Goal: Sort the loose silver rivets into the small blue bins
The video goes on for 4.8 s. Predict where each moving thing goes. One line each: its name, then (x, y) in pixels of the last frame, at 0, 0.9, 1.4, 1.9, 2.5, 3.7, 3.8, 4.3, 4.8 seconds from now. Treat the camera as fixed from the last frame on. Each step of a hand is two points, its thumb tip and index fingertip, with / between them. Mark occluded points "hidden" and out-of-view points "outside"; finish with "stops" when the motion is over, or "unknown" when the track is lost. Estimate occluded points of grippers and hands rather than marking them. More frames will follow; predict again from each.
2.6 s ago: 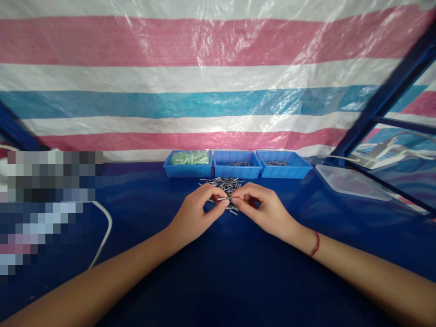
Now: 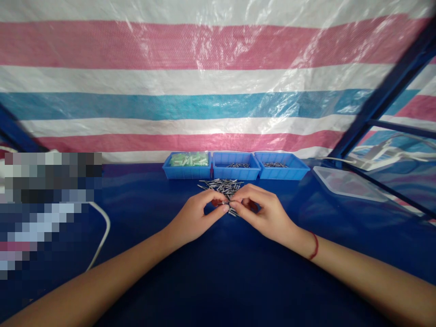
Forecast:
silver rivet: (230, 203) (228, 201) (270, 165) hidden hidden hidden hidden hidden hidden
silver rivet: hidden hidden hidden hidden hidden (227, 202) (223, 203) (228, 204) (269, 164)
right hand: (234, 205)/(232, 207) (233, 200)/(230, 205) (280, 158)/(273, 165) (252, 174)/(249, 187) (235, 203)/(236, 210) (234, 205)/(231, 204) (234, 204)/(232, 204) (232, 210)/(230, 213) (275, 160)/(274, 165)

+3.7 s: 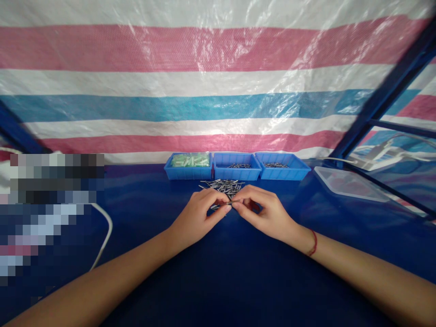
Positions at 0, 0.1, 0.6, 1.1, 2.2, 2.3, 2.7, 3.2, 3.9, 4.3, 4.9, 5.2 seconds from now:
silver rivet: (228, 203) (224, 204) (229, 205) (270, 164) hidden hidden hidden hidden hidden hidden hidden hidden
silver rivet: hidden hidden hidden hidden (230, 202) (230, 203) (229, 204) (231, 204) (230, 203) (232, 199) (253, 168) (277, 164)
left hand: (228, 207)/(227, 206) (228, 206)/(226, 206) (227, 206)/(227, 204) (223, 207)/(226, 208) (228, 206)/(229, 204) (230, 207)/(230, 205) (230, 207)/(231, 206) (228, 206)/(229, 204) (227, 204)/(229, 202) (226, 202)/(228, 202) (226, 204)/(229, 193) (226, 204)/(231, 200)
right hand: (235, 205)/(232, 204) (236, 205)/(233, 204) (233, 210)/(232, 213) (276, 160)/(275, 166) (233, 205)/(233, 206) (233, 205)/(232, 206) (234, 205)/(233, 206) (233, 208)/(232, 210) (232, 208)/(230, 209) (237, 202)/(238, 203) (261, 169)/(260, 175) (287, 159)/(288, 162)

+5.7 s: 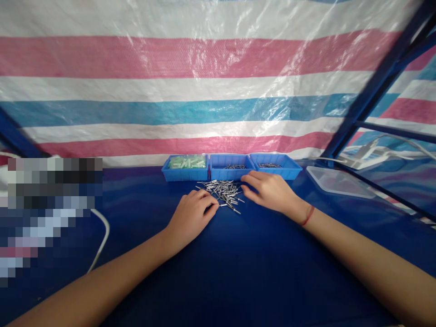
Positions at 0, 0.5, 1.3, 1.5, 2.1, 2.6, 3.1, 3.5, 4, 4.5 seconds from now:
silver rivet: (222, 205) (224, 202) (223, 202) (224, 200) (225, 198) (238, 180) (267, 165) hidden hidden hidden
left hand: (217, 205)/(218, 208) (220, 202)/(222, 203) (219, 202)/(222, 202) (219, 202)/(221, 201) (219, 202)/(222, 202) (219, 200)/(222, 196) (218, 202)/(223, 202) (215, 205)/(222, 197) (215, 202)/(218, 201) (216, 204)/(219, 204)
right hand: (244, 186)/(243, 183) (228, 208)/(226, 206) (226, 207)/(225, 206) (227, 203)/(226, 204) (230, 200)/(227, 199) (246, 178)/(245, 179) (274, 164)/(275, 168) (251, 176)/(250, 177) (228, 207)/(225, 203) (230, 205)/(224, 204)

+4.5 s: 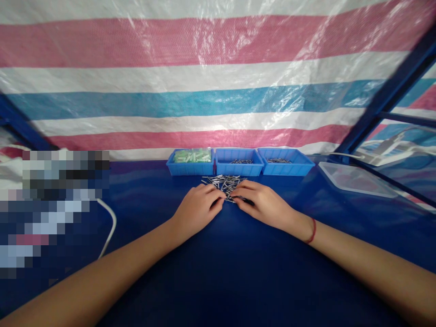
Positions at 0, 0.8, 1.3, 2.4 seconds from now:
silver rivet: hidden (231, 201) (230, 189) (227, 197)
left hand: (222, 199)/(225, 200) (223, 200)/(225, 201) (226, 199)/(227, 191) (223, 194)/(224, 195)
right hand: (236, 200)/(230, 200) (237, 200)/(231, 201) (241, 190)/(234, 188) (231, 202)/(227, 206)

